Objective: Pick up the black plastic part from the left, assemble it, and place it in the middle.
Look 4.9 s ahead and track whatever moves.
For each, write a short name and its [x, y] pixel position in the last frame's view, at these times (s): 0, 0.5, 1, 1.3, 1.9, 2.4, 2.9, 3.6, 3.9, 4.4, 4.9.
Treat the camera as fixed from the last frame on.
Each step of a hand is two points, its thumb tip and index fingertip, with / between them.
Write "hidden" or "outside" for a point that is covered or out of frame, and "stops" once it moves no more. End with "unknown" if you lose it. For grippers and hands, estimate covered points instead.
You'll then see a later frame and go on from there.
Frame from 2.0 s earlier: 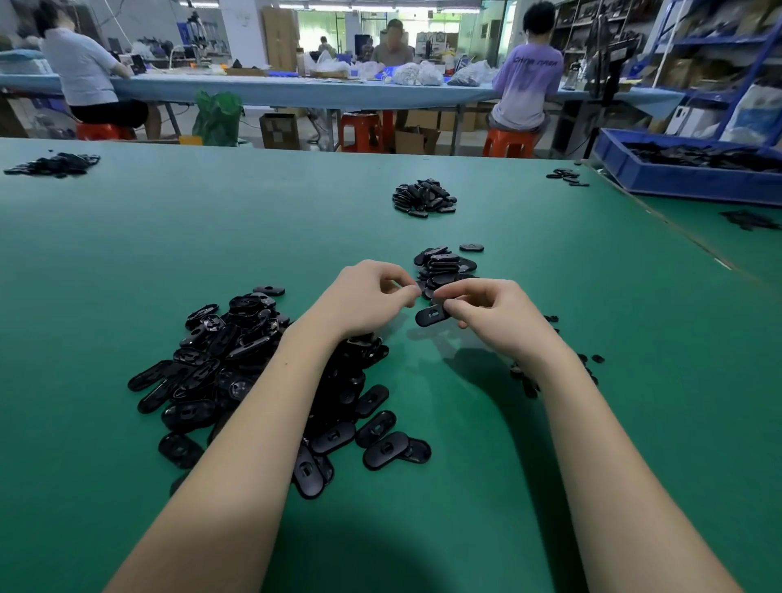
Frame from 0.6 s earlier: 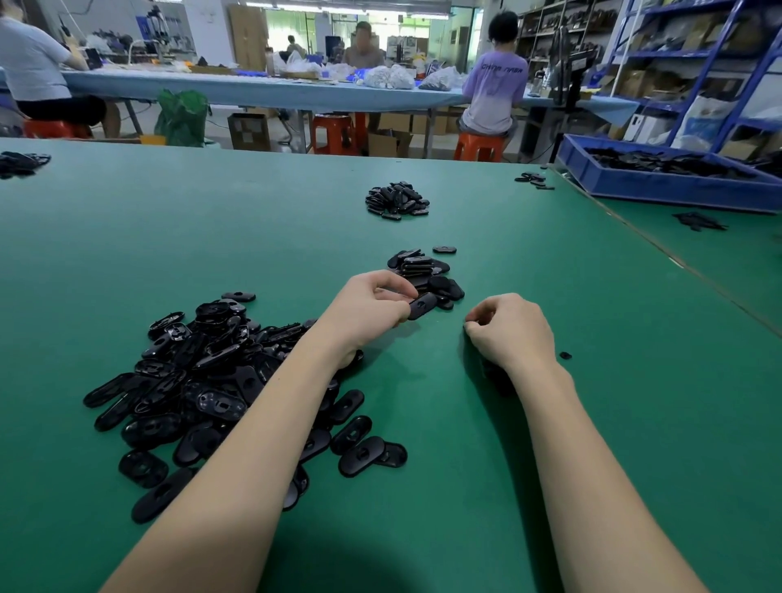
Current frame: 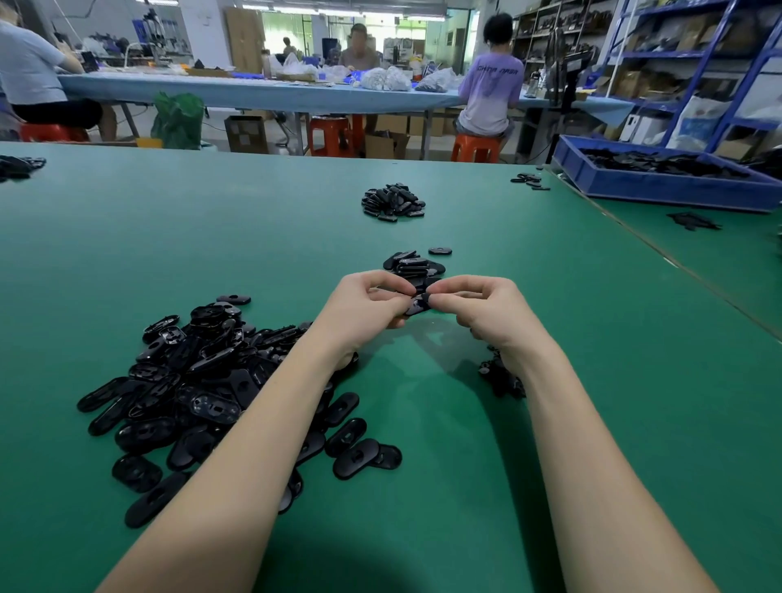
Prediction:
black oval plastic part: [415, 306] [420, 301] [418, 302] [415, 299] [416, 306] [421, 301] [419, 289] [417, 259] stops
left hand: [406, 303]/[413, 296] [417, 295]/[418, 296] [416, 307]/[424, 297] [412, 311]/[422, 300] [414, 320]/[420, 309] [409, 310]/[418, 297] [408, 298]/[414, 285] [399, 264]/[400, 262] [386, 270]/[389, 277] [364, 271]/[374, 280] [372, 279]/[378, 287]
right hand: [431, 300]/[430, 294] [424, 301]/[430, 294] [416, 300]/[426, 304] [420, 305]/[427, 306] [419, 314]/[433, 317] [441, 308]/[442, 293] [446, 307]/[441, 298] [446, 306]/[441, 306] [427, 311]/[423, 311] [339, 364]/[346, 344] [358, 355]/[364, 335]

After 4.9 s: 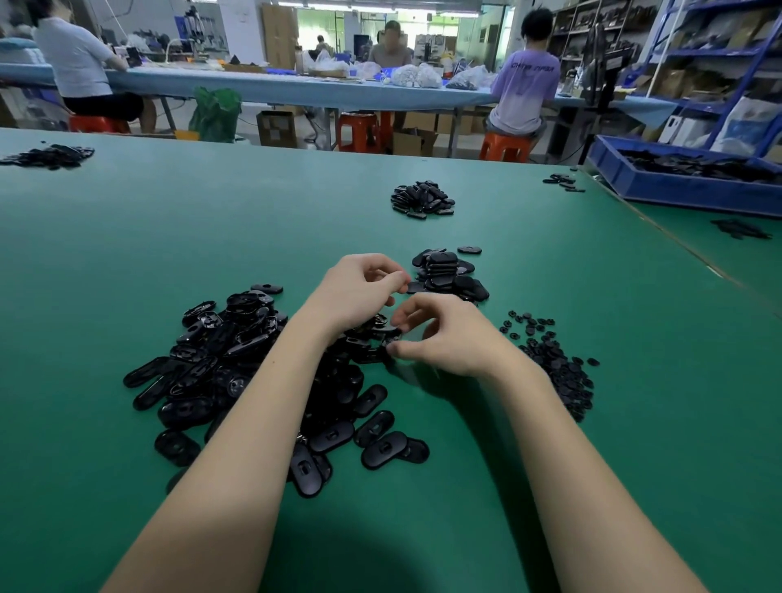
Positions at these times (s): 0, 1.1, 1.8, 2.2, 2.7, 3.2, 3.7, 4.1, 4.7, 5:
black oval plastic part: [389, 342] [443, 316] [453, 311] [455, 312] [459, 309] [456, 302] [459, 299] [452, 307] stops
left hand: [404, 274]/[410, 283] [445, 314]/[448, 301] [448, 323]/[458, 297] [451, 322]/[456, 295] [460, 317]/[457, 294] [447, 309]/[453, 300] [452, 320]/[457, 304] [447, 319]/[461, 310] [453, 324]/[454, 315] [454, 319]/[455, 312]
right hand: [387, 349]/[394, 329] [476, 294]/[472, 303] [514, 327]/[507, 325] [471, 301]/[475, 303] [472, 310]/[474, 302] [484, 295]/[473, 293] [468, 298]/[477, 289] [456, 299]/[473, 287] [462, 317]/[467, 318] [458, 312]/[468, 314]

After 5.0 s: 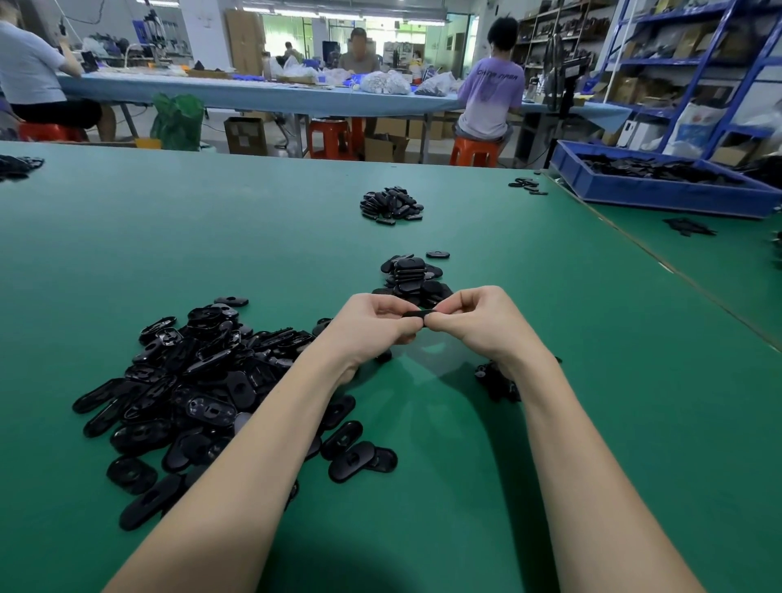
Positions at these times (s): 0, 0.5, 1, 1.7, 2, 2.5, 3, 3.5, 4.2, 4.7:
black oval plastic part: [419, 315] [421, 313] [411, 276] [412, 278] hidden hidden hidden hidden hidden hidden
black oval plastic part: [382, 357] [382, 357] [382, 357] [382, 357] [375, 348] [409, 311] [405, 306] [407, 307] stops
small black round insert: hidden hidden hidden hidden hidden hidden hidden [458, 300] [427, 302] [421, 304]
left hand: [421, 325]/[422, 318] [419, 320]/[418, 305] [405, 277]/[402, 273] [384, 282]/[387, 286] [385, 295]/[387, 302] [400, 300]/[419, 299] [381, 269]/[409, 294] [381, 271]/[409, 296] [391, 280]/[411, 297] [398, 317]/[421, 297]
right hand: [425, 317]/[435, 319] [429, 313]/[437, 312] [440, 307]/[442, 310] [420, 323]/[423, 326] [370, 353]/[385, 342] [408, 313]/[411, 304] [478, 325]/[478, 322] [465, 295]/[460, 299] [432, 304]/[432, 304] [424, 302]/[425, 301]

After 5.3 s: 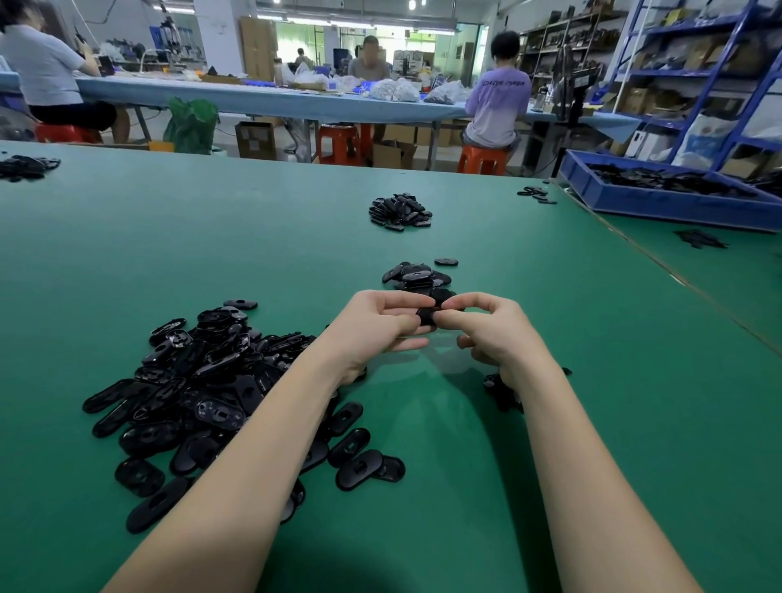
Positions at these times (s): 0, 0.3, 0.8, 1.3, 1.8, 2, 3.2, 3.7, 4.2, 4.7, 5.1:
black oval plastic part: hidden hidden hidden hidden hidden hidden hidden hidden [359, 333] [362, 331] [386, 329]
left hand: [413, 326]/[433, 306] [414, 326]/[430, 305] [419, 318]/[431, 299] [419, 315]/[436, 298] [422, 321]/[437, 304] [425, 318]/[432, 310] [418, 327]/[419, 319] [380, 293]/[390, 292] [356, 292]/[380, 293] [359, 336]/[377, 325] [366, 301]/[376, 300]
right hand: [434, 314]/[443, 310] [434, 314]/[442, 313] [438, 304]/[440, 304] [440, 305]/[444, 303] [434, 311]/[446, 311] [427, 317]/[443, 316] [424, 322]/[432, 317] [444, 318]/[447, 310] [437, 316]/[434, 304] [438, 315]/[434, 320] [442, 318]/[438, 325]

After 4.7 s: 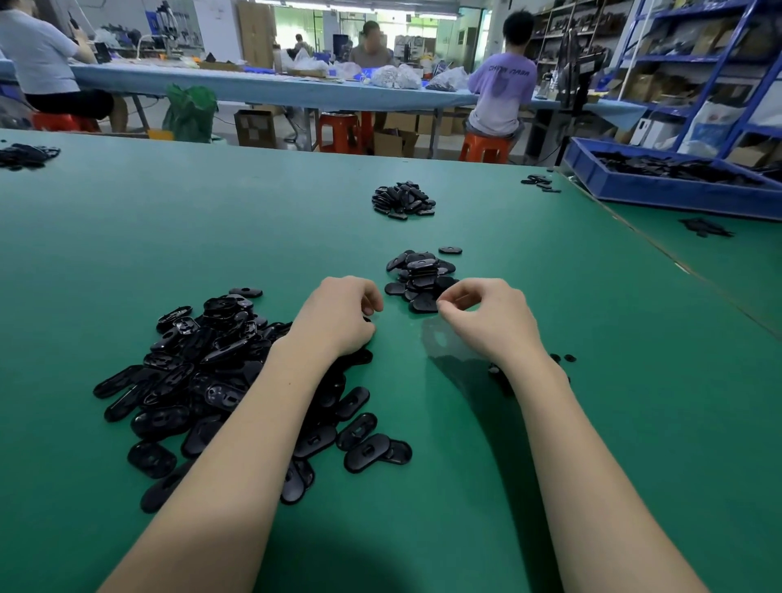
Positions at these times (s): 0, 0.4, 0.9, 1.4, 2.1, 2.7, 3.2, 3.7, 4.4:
black oval plastic part: [368, 318] [392, 316] [425, 314] [433, 308] [426, 298] [437, 301] [437, 301] [429, 299] [425, 300]
left hand: [365, 323]/[382, 312] [372, 289]/[381, 288] [418, 295]/[424, 290] [420, 320]/[433, 301] [426, 306]/[421, 286] [432, 309]/[431, 290] [437, 317]/[433, 292] [425, 304]/[423, 291] [427, 313]/[432, 300]
right hand: [444, 302]/[440, 307] [447, 305]/[443, 313] [509, 302]/[497, 300] [502, 330]/[497, 331] [450, 312]/[449, 310] [449, 303]/[448, 300] [445, 303]/[451, 302] [432, 303]/[447, 307] [435, 306]/[442, 307]

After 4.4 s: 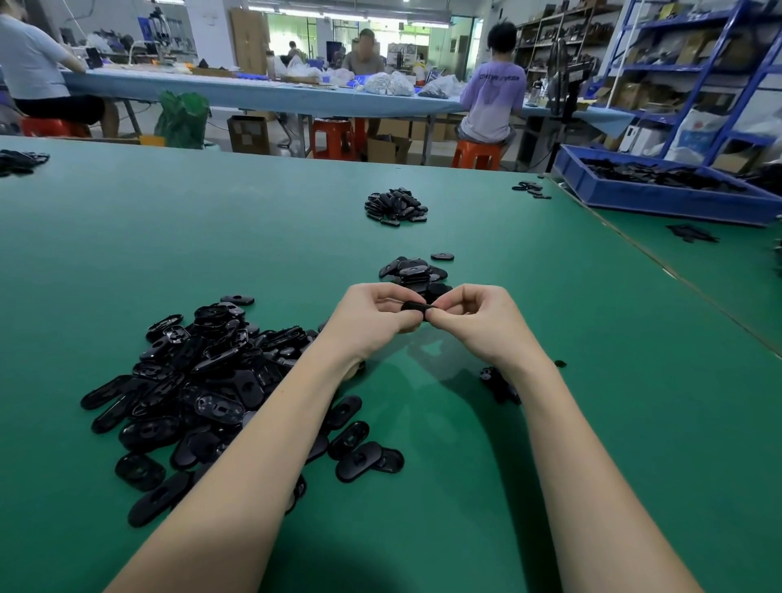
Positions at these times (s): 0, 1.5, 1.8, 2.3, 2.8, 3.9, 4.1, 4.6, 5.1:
left hand: [419, 320]/[424, 307] [416, 310]/[423, 306] [415, 314]/[423, 308] [418, 328]/[421, 316] [417, 330]/[419, 317] [417, 318]/[419, 301] [414, 311]/[419, 293] stops
right hand: [427, 312]/[434, 314] [426, 312]/[425, 316] [425, 315]/[425, 317] [424, 319]/[433, 319] [424, 322]/[431, 321] [428, 310]/[436, 311] [433, 301]/[436, 297] stops

